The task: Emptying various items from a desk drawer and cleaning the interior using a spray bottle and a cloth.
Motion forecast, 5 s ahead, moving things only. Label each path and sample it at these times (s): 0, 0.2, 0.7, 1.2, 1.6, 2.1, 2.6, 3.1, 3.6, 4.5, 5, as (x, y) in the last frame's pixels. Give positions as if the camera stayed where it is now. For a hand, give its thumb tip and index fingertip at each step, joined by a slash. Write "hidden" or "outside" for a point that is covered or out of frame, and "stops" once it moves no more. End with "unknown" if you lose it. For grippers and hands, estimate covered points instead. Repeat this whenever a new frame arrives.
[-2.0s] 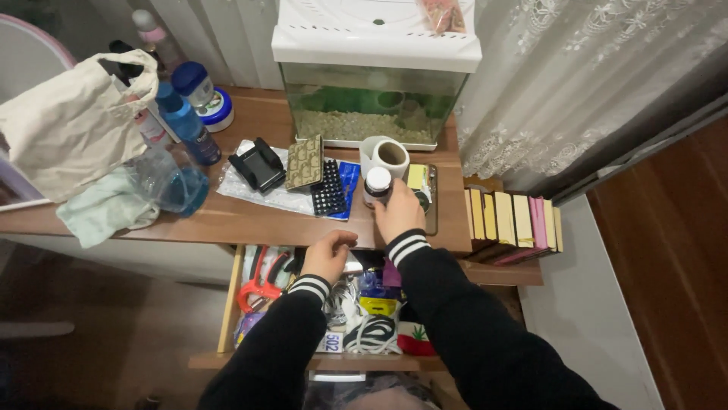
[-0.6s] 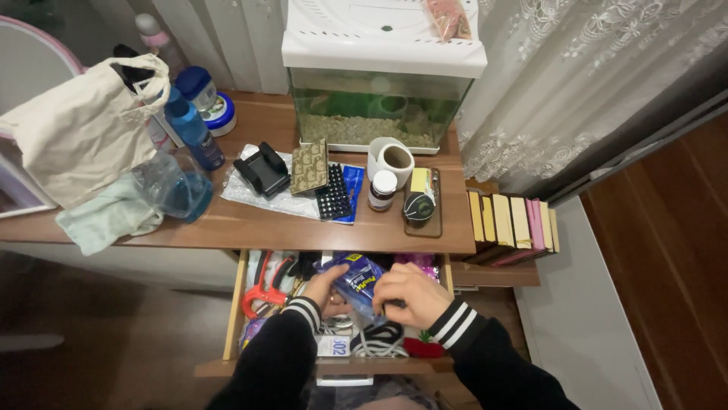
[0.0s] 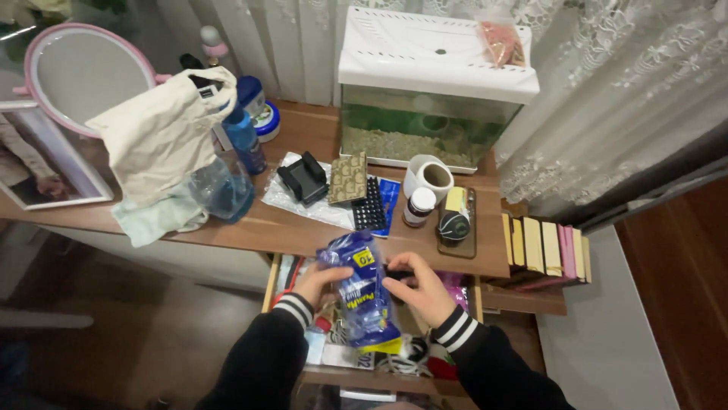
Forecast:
blue razor pack: (362, 292) (347, 249) (311, 167) (320, 140) stops
pink Lady razor pack: (453, 287) (453, 287) (453, 287) (453, 287) (453, 287) (453, 287) (432, 291) (409, 287) (403, 310) (328, 282) (339, 249)
blue razor pack: hidden hidden hidden hidden hidden hidden (424, 317) (405, 309) (439, 328) (406, 290) (346, 322)
left hand: (359, 271)/(352, 261) (342, 231)/(337, 228) (303, 191)/(309, 193) (290, 205)/(299, 201) (315, 221)/(321, 217) (362, 263)/(365, 256) (377, 290)/(379, 282) (366, 299)/(367, 288) (392, 310)/(382, 309) (348, 297)/(338, 277) (304, 257)/(332, 241)
right hand: (384, 282)/(390, 266) (348, 281)/(361, 264) (323, 181)/(328, 185) (322, 146)/(337, 166) (350, 204)/(356, 221) (423, 305)/(456, 289) (415, 289)/(455, 292) (392, 275)/(411, 287) (425, 327)/(428, 324) (401, 271)/(398, 263) (329, 256)/(338, 241)

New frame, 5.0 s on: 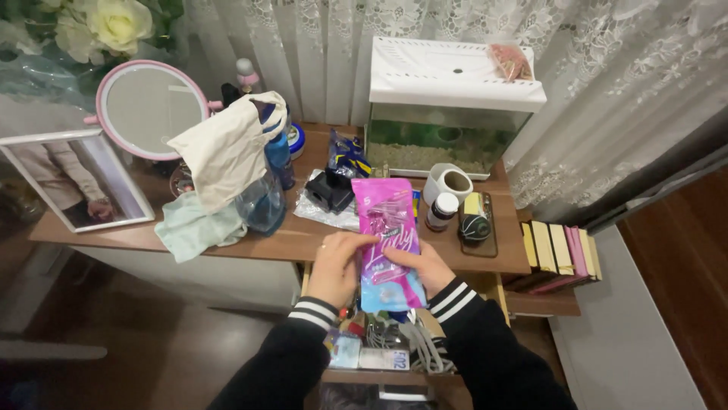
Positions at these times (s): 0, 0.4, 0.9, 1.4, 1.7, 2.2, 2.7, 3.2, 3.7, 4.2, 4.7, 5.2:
pink Lady razor pack: (388, 244) (399, 220) (397, 197) stops
blue razor pack: (397, 312) (394, 280) (387, 241) (386, 241) (408, 230) stops
bundle of black and white cords with leaf wristband: (430, 346) (430, 346) (430, 346) (430, 346) (430, 346) (451, 349) (445, 343) (452, 352) (458, 308) (455, 299) (450, 280) (450, 234)
small clear plastic case: hidden hidden hidden hidden hidden hidden hidden hidden (488, 356) (488, 356) (479, 349) (477, 321)
left hand: (351, 256)/(378, 239) (375, 246)/(371, 239) (377, 227)/(362, 218) (371, 231)/(349, 221) (370, 240)/(346, 231) (350, 271)/(348, 267) (360, 289)/(359, 285) (397, 291)/(392, 286) (440, 301)/(417, 289) (479, 304)/(449, 284) (472, 283)/(453, 257) (482, 245)/(464, 217)
right hand: (377, 252)/(379, 241) (394, 224)/(403, 221) (384, 189)/(396, 201) (402, 200)/(410, 215) (422, 233)/(415, 248) (408, 342)/(419, 317) (444, 317)/(443, 306) (448, 357)/(451, 341) (464, 298)/(456, 291) (469, 280)/(462, 269) (477, 379)/(469, 340) (469, 332)/(461, 303)

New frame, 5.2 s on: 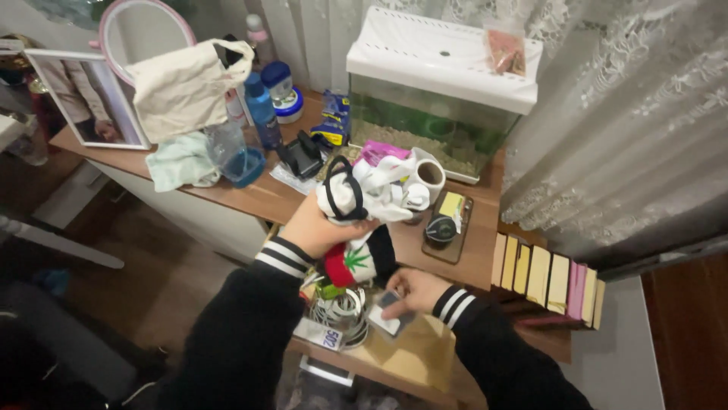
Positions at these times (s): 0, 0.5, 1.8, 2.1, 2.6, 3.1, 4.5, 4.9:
bundle of black and white cords with leaf wristband: (361, 211) outside (306, 137) (304, 148) stops
small clear plastic case: (391, 313) (344, 155) stops
black wallet: (376, 270) (376, 270) (376, 270) (376, 270) (376, 270) (358, 305) (330, 280) (351, 282)
Strepsils box with black pouch: (348, 261) (348, 261) (348, 261) (348, 261) (348, 261) (348, 261) (393, 285) (398, 297)
left hand: (380, 226)/(375, 195) outside (318, 158)/(289, 131) (316, 182)/(295, 152) (309, 223)/(293, 205) (343, 301)/(343, 270) (324, 277)/(323, 271) (363, 279)/(352, 282)
right hand: (380, 322)/(391, 295) (339, 150)/(355, 139) (344, 153)/(356, 146) (337, 210)/(338, 220) (374, 283)/(389, 266) (365, 298)/(357, 295) (391, 287)/(395, 290) (399, 299)/(403, 295)

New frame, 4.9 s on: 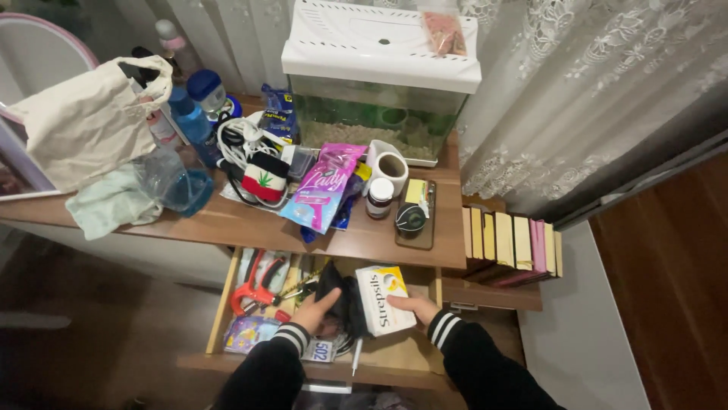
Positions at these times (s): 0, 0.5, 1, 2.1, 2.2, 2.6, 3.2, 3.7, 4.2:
black wallet: (332, 292) (348, 297) (347, 284) (356, 240) (354, 239) (368, 238) (397, 222) (437, 176) (434, 179)
Strepsils box with black pouch: (383, 300) (395, 301) (411, 303) (454, 181) (453, 186) (439, 187) (432, 200) stops
left hand: (344, 288)/(333, 291) (361, 315)/(349, 308) (364, 299)/(350, 295) (363, 251)/(346, 236) (361, 247)/(345, 234) (369, 242)/(358, 232) (388, 222)/(382, 212) (336, 222)/(362, 224) (260, 269)/(289, 282)
right hand: (385, 300)/(387, 293) (398, 303)/(392, 296) (416, 299)/(405, 308) (451, 179)/(461, 189) (451, 182)/(465, 193) (433, 190)/(447, 211) (425, 204)/(425, 201) (436, 182)/(467, 178) (344, 299)/(350, 288)

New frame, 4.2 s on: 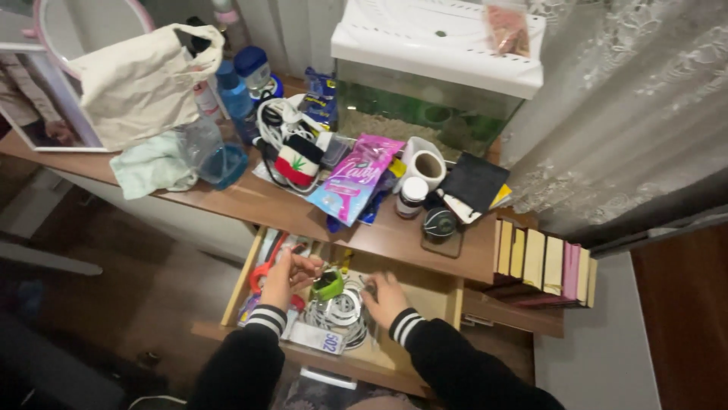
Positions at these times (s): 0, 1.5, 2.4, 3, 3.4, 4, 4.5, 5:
coiled white cable with metal handcuffs: (339, 315) (376, 298) (337, 237) (207, 279) outside outside outside outside
left hand: (284, 249)/(311, 266) (323, 269)/(335, 281) (266, 223)/(311, 232) (163, 303)/(177, 283) outside outside outside outside
right hand: (362, 292)/(369, 282) (371, 298)/(381, 280) (331, 231)/(335, 203) (185, 289)/(192, 257) outside outside outside outside

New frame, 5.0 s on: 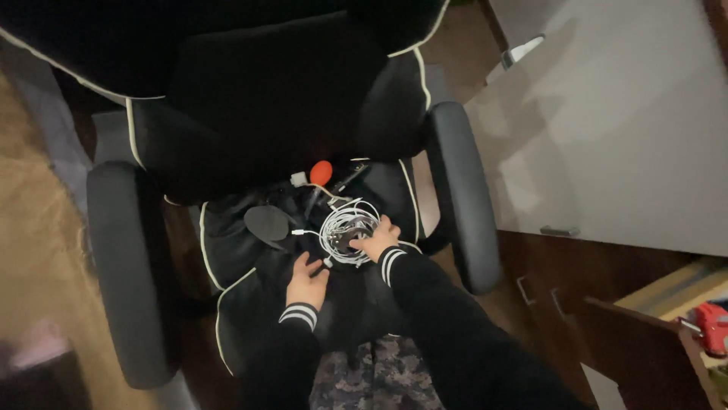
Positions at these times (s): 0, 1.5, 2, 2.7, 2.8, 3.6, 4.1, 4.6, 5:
coiled white cable with metal handcuffs: (350, 232) (498, 294) (498, 294) hidden hidden hidden hidden hidden hidden
red and black hand grip exerciser: (710, 326) (710, 326) (710, 326) (710, 326) (710, 326) (725, 318) outside outside outside
left hand: (324, 270)/(305, 254) outside outside/(727, 360) outside outside outside outside/(702, 295) outside outside
right hand: (350, 240)/(385, 218) outside outside outside outside outside outside outside outside

